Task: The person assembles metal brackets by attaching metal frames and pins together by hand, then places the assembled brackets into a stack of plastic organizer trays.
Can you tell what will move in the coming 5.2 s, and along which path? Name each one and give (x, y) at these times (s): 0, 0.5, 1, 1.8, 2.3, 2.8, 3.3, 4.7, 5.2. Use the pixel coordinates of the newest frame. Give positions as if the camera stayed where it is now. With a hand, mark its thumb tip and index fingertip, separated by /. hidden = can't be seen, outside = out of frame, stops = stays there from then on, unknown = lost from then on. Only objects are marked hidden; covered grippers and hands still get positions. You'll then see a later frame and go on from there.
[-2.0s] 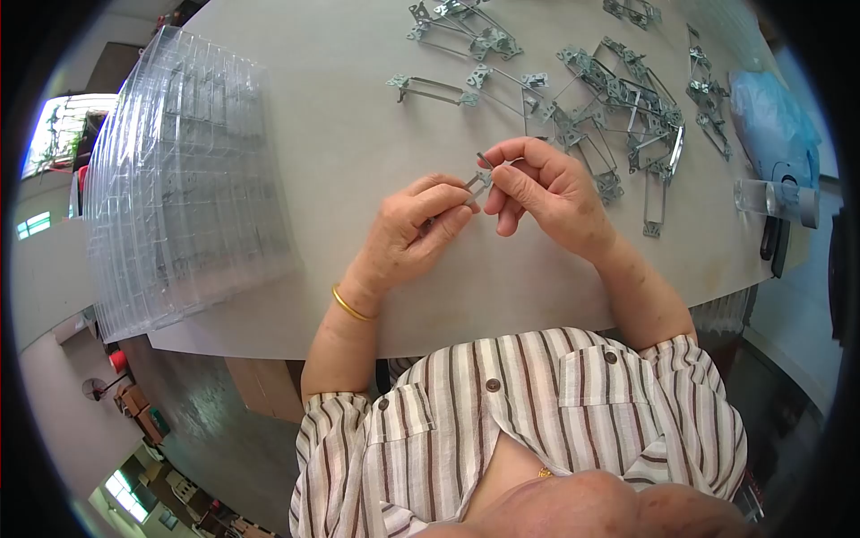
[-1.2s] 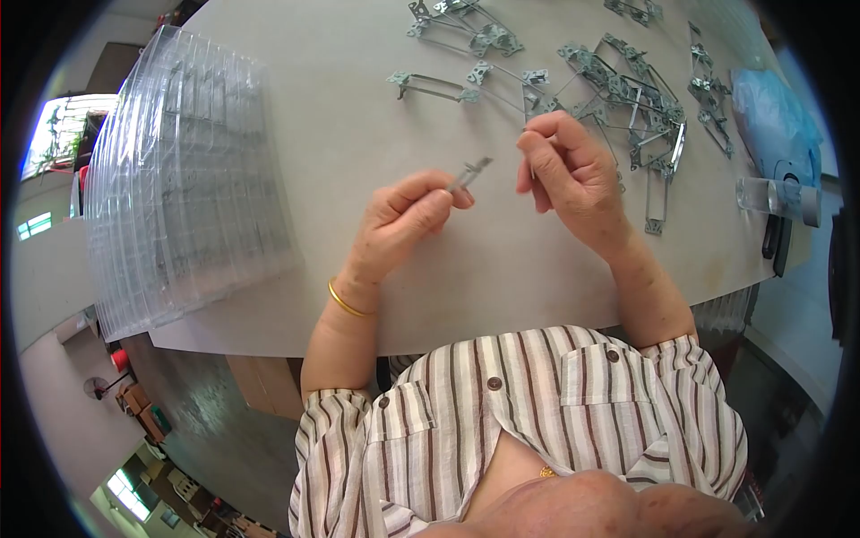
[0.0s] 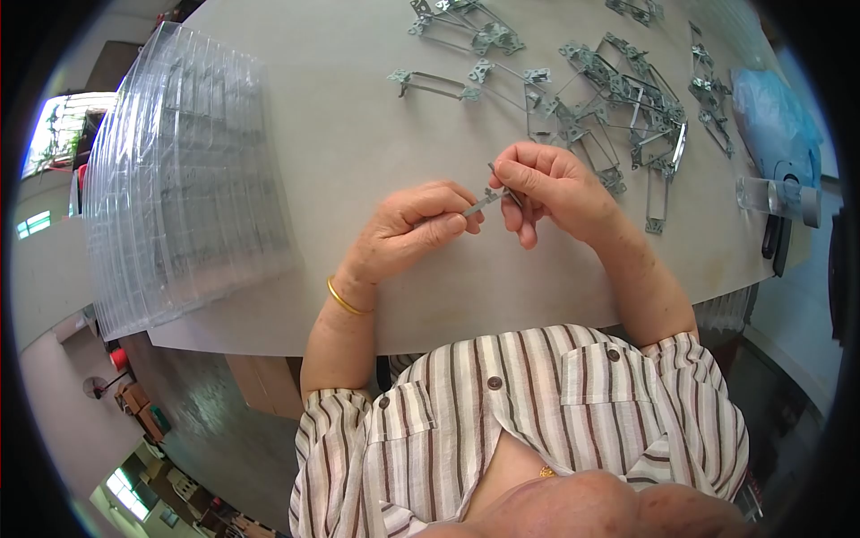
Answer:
metal frame bracket: (472, 210) (446, 173) (467, 188) (462, 190) (474, 170) (476, 188) (118, 337) hidden hidden
thin metal pin tool: (503, 182) (496, 148) (482, 163) (506, 145) (534, 125) (529, 117) (505, 140) (491, 145) (489, 150)
left hand: (464, 222)/(470, 228) (426, 178)/(448, 192) (461, 202)/(468, 207) (467, 210)/(460, 187) (421, 165)/(436, 163) (439, 219)/(445, 212) (116, 348)/(108, 339) (90, 317)/(94, 306) (88, 310)/(92, 300)
right hand: (502, 165)/(496, 187) (509, 155)/(504, 161) (498, 172)/(500, 175) (508, 164)/(500, 158) (529, 149)/(523, 141) (526, 130)/(521, 128) (508, 146)/(508, 152) (494, 159)/(493, 160) (491, 163)/(491, 164)

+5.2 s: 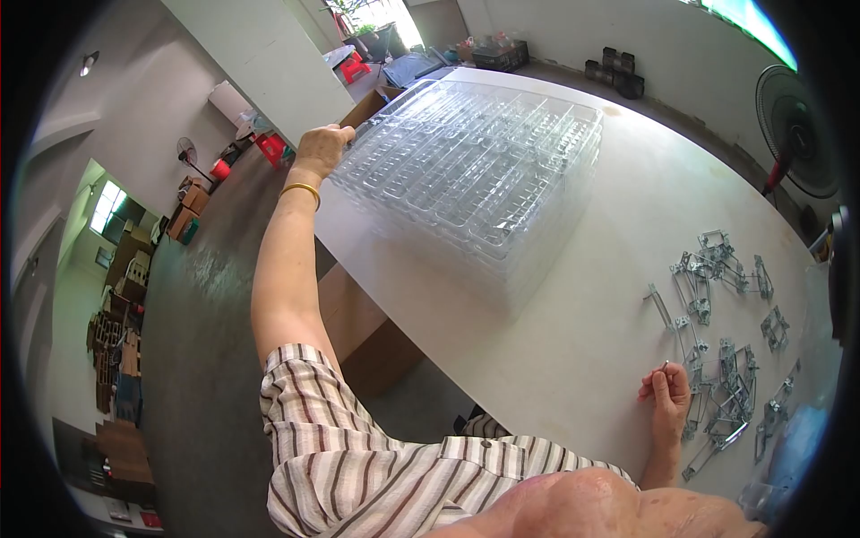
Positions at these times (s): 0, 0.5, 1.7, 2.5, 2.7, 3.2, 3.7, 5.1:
thin metal pin tool: (664, 366) (662, 366) (642, 379) (666, 366) (668, 368) (673, 371) (682, 368) (672, 365)
metal frame bracket: (661, 307) (661, 307) (667, 316) (655, 357) (659, 364) (646, 370) (640, 365) (650, 356)
left hand: (338, 136)/(347, 138) (341, 145)/(350, 147) (663, 317)/(677, 313) (643, 369)/(647, 361) (643, 378)/(654, 366) (647, 353)/(645, 359) (646, 346)/(647, 355) (658, 357)/(663, 352)
right hand: (660, 373)/(658, 373) (658, 373)/(657, 372) (640, 389)/(639, 385) (663, 373)/(662, 368) (664, 376)/(663, 371) (668, 379)/(669, 377) (674, 373)/(674, 368) (669, 377)/(667, 376)

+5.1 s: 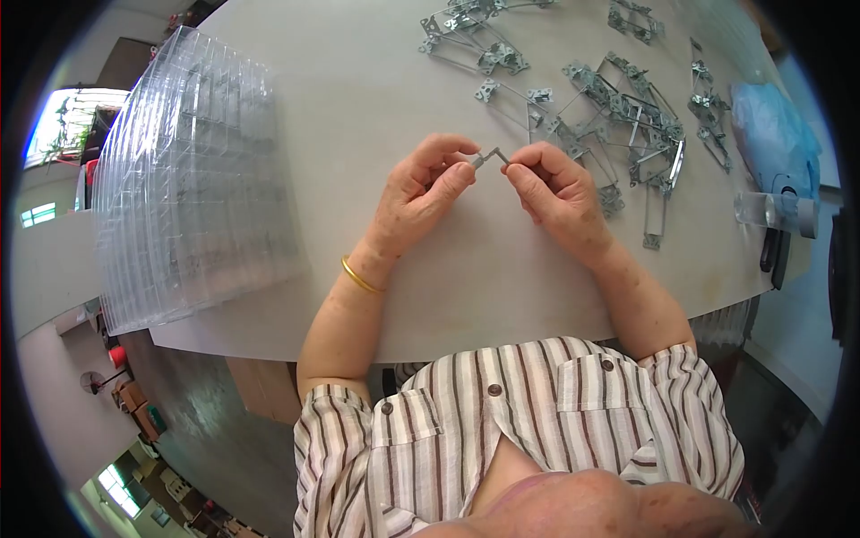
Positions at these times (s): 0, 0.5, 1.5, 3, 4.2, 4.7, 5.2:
thin metal pin tool: (503, 157) (499, 160) (499, 157) (524, 164) (497, 169) (506, 161) (511, 159)
metal frame bracket: (470, 164) (466, 185) (459, 175) (475, 183) (455, 155) (473, 171) (468, 178)
left hand: (469, 168)/(476, 152) (482, 192)/(480, 167) (449, 159)/(466, 150) (464, 174)/(478, 191) (457, 179)/(443, 117) (446, 166)/(457, 156) (455, 162)/(460, 176)
right hand: (512, 175)/(510, 175) (508, 172)/(501, 168) (508, 169)/(502, 165) (522, 174)/(530, 161) (510, 171)/(504, 177) (516, 175)/(522, 172) (521, 170)/(528, 165)

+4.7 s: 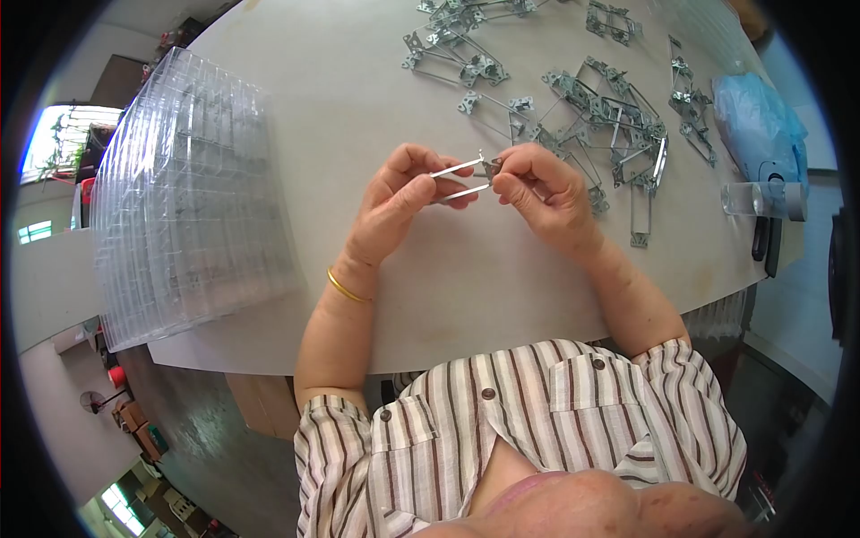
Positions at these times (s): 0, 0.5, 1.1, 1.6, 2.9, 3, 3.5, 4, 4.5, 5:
thin metal pin tool: (489, 171) (493, 168) (487, 168) hidden (485, 171) (488, 173) (507, 204) (494, 175) (479, 178) (500, 155)
metal frame bracket: (457, 182) (452, 189) (472, 184) (474, 202) (463, 189) (466, 193) (474, 223) (449, 198) (464, 195) (458, 171)
left hand: (431, 179)/(441, 168) (439, 174)/(445, 188) (463, 201)/(457, 204) (475, 221)/(459, 218) (457, 204)/(445, 209) (460, 207)/(448, 211) (469, 234)/(460, 232) (443, 184)/(441, 201) (459, 206)/(459, 209) (451, 193)/(445, 199)
right hand: (499, 184)/(505, 180) (503, 178)/(510, 173) (498, 180)/(490, 164) (499, 179)/(499, 179) (503, 182)/(487, 173) (505, 181)/(488, 178) (503, 178)/(506, 184) (502, 185)/(512, 173) (492, 191)/(503, 196) (510, 169)/(505, 184)

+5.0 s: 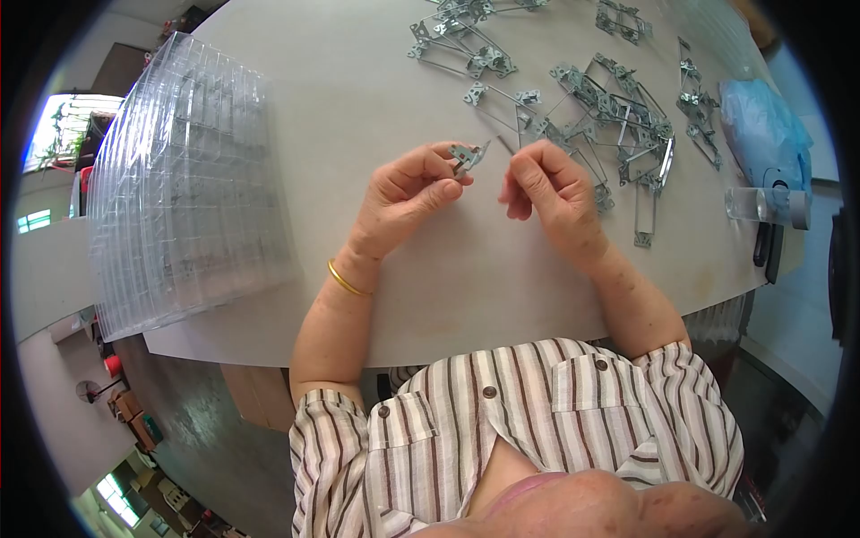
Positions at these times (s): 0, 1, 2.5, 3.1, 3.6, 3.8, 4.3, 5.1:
thin metal pin tool: (507, 147) (482, 172) (485, 143) (484, 143) (494, 149) (497, 151) (495, 155) (472, 167)
metal frame bracket: (464, 161) (459, 151) (409, 156) (76, 212) (93, 181) (95, 178) hidden hidden
left hand: (455, 185)/(449, 190) (455, 178)/(454, 169) (408, 165)/(401, 168) (77, 228)/(77, 227) (92, 215)/(93, 213) (98, 211)/(98, 211) (88, 216)/(89, 211) (350, 266)/(321, 232)
right hand: (517, 161)/(510, 176) (492, 188)/(491, 181) (491, 151)/(489, 155) (493, 152)/(493, 157) (503, 159)/(502, 162) (506, 160)/(505, 163) (506, 166)/(504, 167) (482, 177)/(483, 177)

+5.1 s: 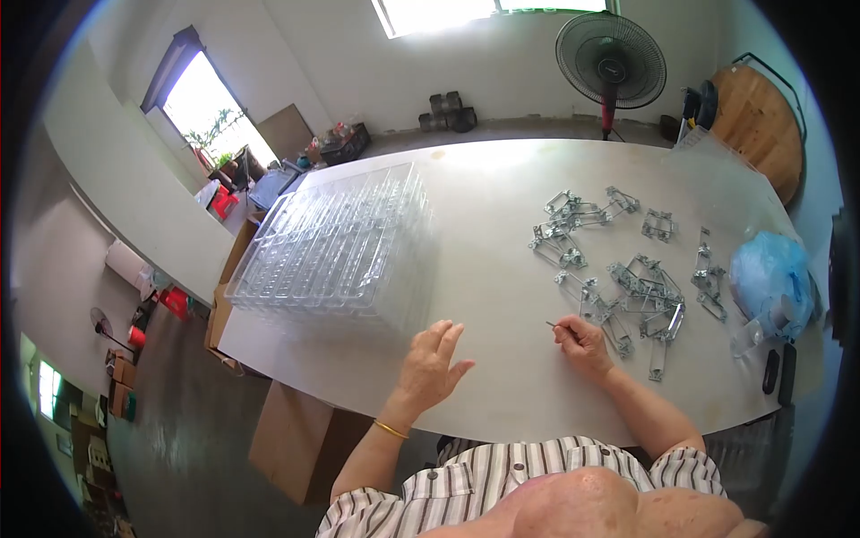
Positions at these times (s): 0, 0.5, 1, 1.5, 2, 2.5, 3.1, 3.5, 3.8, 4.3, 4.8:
thin metal pin tool: (552, 324) (567, 318) (558, 336) (550, 345) (545, 365) (545, 361) (551, 354) (549, 330) (537, 267) (518, 274) (523, 280)
metal frame bracket: (574, 289) (574, 289) (574, 289) (574, 289) (574, 289) (574, 289) (578, 302) (530, 298) (511, 297) stops
left hand: (467, 355)/(460, 327) (470, 376)/(462, 346) (470, 378)/(462, 348) (464, 379)/(461, 353) (460, 381)/(460, 353) (552, 301)/(564, 286) (562, 303)/(573, 287) (518, 289)/(539, 306) (497, 284)/(526, 305) (492, 281)/(521, 299) (500, 287)/(521, 298)
right hand: (557, 331)/(557, 332) (563, 328)/(564, 326) (557, 343)/(563, 332) (553, 349)/(557, 345) (550, 367)/(553, 363) (548, 365)/(552, 359) (550, 360)/(555, 354) (551, 338)/(551, 333) (539, 277)/(538, 271) (523, 278)/(523, 275) (529, 286)/(530, 285)

